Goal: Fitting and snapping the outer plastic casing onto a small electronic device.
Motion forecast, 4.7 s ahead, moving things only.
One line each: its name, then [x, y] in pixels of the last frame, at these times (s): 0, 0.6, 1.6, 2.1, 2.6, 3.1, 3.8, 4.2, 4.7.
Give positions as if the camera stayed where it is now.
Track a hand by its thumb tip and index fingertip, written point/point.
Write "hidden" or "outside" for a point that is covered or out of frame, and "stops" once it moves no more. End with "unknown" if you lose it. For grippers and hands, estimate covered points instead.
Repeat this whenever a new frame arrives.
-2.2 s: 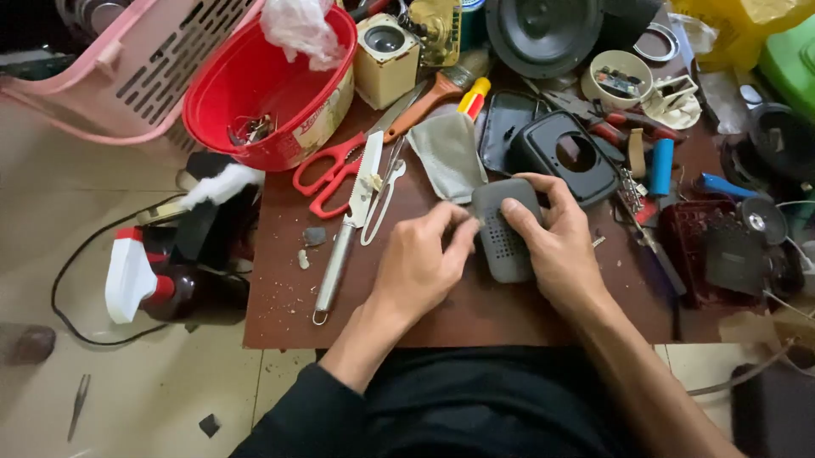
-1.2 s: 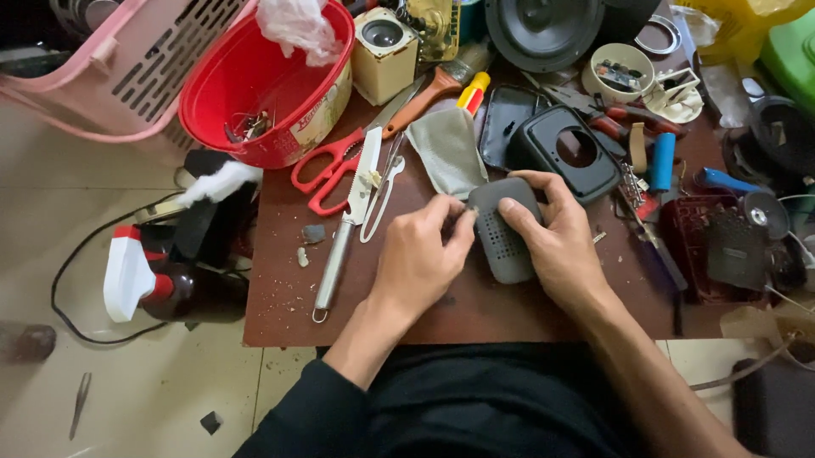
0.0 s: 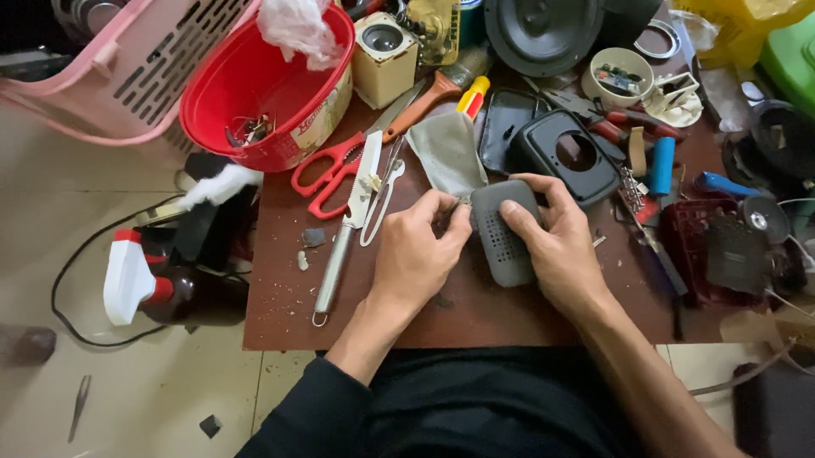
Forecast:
gray perforated plastic speaker casing: [508, 233] [507, 234] [511, 185] [509, 185] [514, 190] stops
small folded sandpaper scrap: [465, 200] [474, 216] [457, 194] [449, 189] [455, 190] [453, 192] stops
left hand: [468, 211]/[461, 215] [473, 219]/[467, 225] [462, 198]/[464, 201] [448, 192]/[450, 200] [449, 197]/[450, 204] [450, 200]/[447, 205] [455, 202]/[451, 208] stops
right hand: [510, 204]/[516, 174] [504, 207]/[510, 174] [522, 175]/[507, 168] [496, 177]/[495, 180] [505, 186]/[505, 177] [507, 186]/[506, 174] [511, 189]/[515, 176] [510, 190]/[513, 178] [507, 197]/[507, 191]

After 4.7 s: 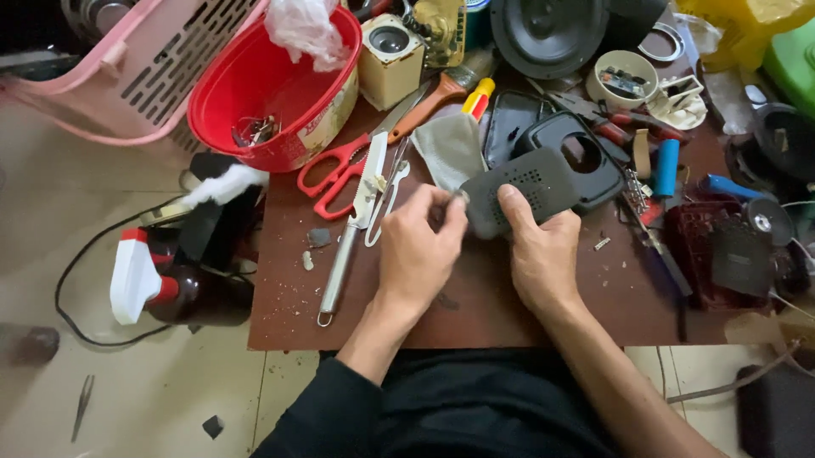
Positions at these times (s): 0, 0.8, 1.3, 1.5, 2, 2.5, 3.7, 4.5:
left hand: [461, 202]/[456, 210] [460, 203]/[457, 211] [463, 204]/[460, 210] [459, 198]/[457, 206] [463, 200]/[461, 207] [466, 201]/[465, 210] [472, 215]/[466, 219] [468, 207]/[462, 214]
right hand: [511, 197]/[511, 191] [508, 197]/[508, 190] [514, 193]/[516, 187] [515, 191]/[516, 184] [515, 182]/[511, 187] [512, 179]/[513, 189] [510, 196]/[513, 191] [512, 196]/[514, 192]

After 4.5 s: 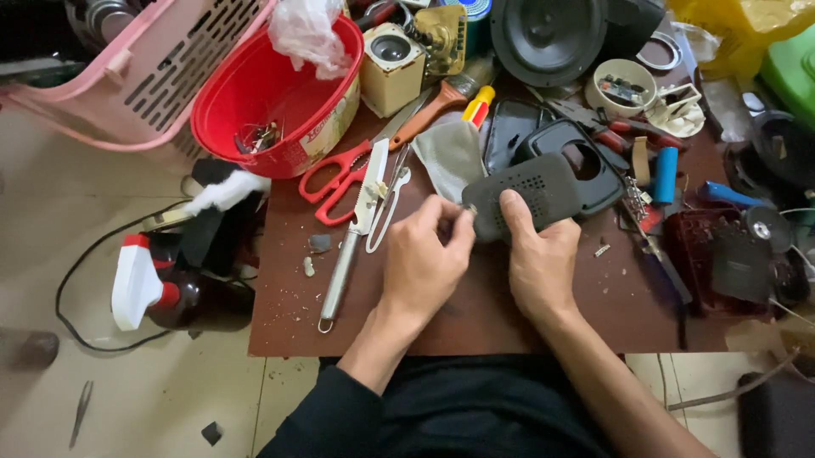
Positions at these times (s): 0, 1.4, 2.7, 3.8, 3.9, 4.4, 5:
small folded sandpaper scrap: [471, 210] [476, 213] [480, 216] [482, 216] [482, 217] [460, 195] [473, 208]
left hand: [470, 215]/[464, 222] [472, 217]/[467, 226] [477, 218]/[472, 224] [480, 219]/[474, 221] [477, 221]/[473, 221] [455, 199]/[455, 203] [463, 204]/[472, 196]
right hand: [513, 204]/[515, 200] [513, 205]/[515, 199] [515, 205]/[517, 198] [519, 201]/[523, 194] [520, 199]/[524, 191] [521, 197]/[525, 187] [518, 199]/[520, 193]

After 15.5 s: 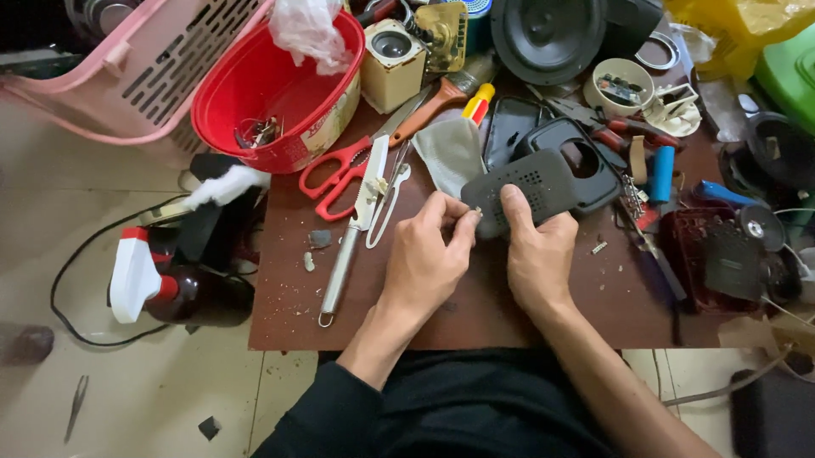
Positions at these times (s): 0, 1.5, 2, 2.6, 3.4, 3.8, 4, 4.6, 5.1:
gray perforated plastic speaker casing: [518, 193] [522, 194] [519, 194] [521, 193] [520, 194] [530, 192] [515, 209] [498, 222] [489, 215]
small folded sandpaper scrap: [479, 211] [470, 200] [471, 205] [478, 209] [481, 216] [471, 201] [457, 198] [452, 190] [459, 193]
left hand: [474, 214]/[468, 219] [469, 205]/[465, 209] [471, 211]/[465, 216] [474, 212]/[469, 220] [475, 215]/[469, 220] [474, 207]/[470, 211] [459, 204]/[458, 208] [448, 197]/[449, 198] [453, 200]/[456, 198]
right hand: [514, 198]/[513, 194] [519, 182]/[516, 194] [517, 195]/[518, 194] [516, 199]/[518, 193] [514, 195]/[518, 191] [525, 185]/[515, 185] [494, 233]/[506, 224] [470, 261]/[487, 197] [467, 239]/[496, 180]

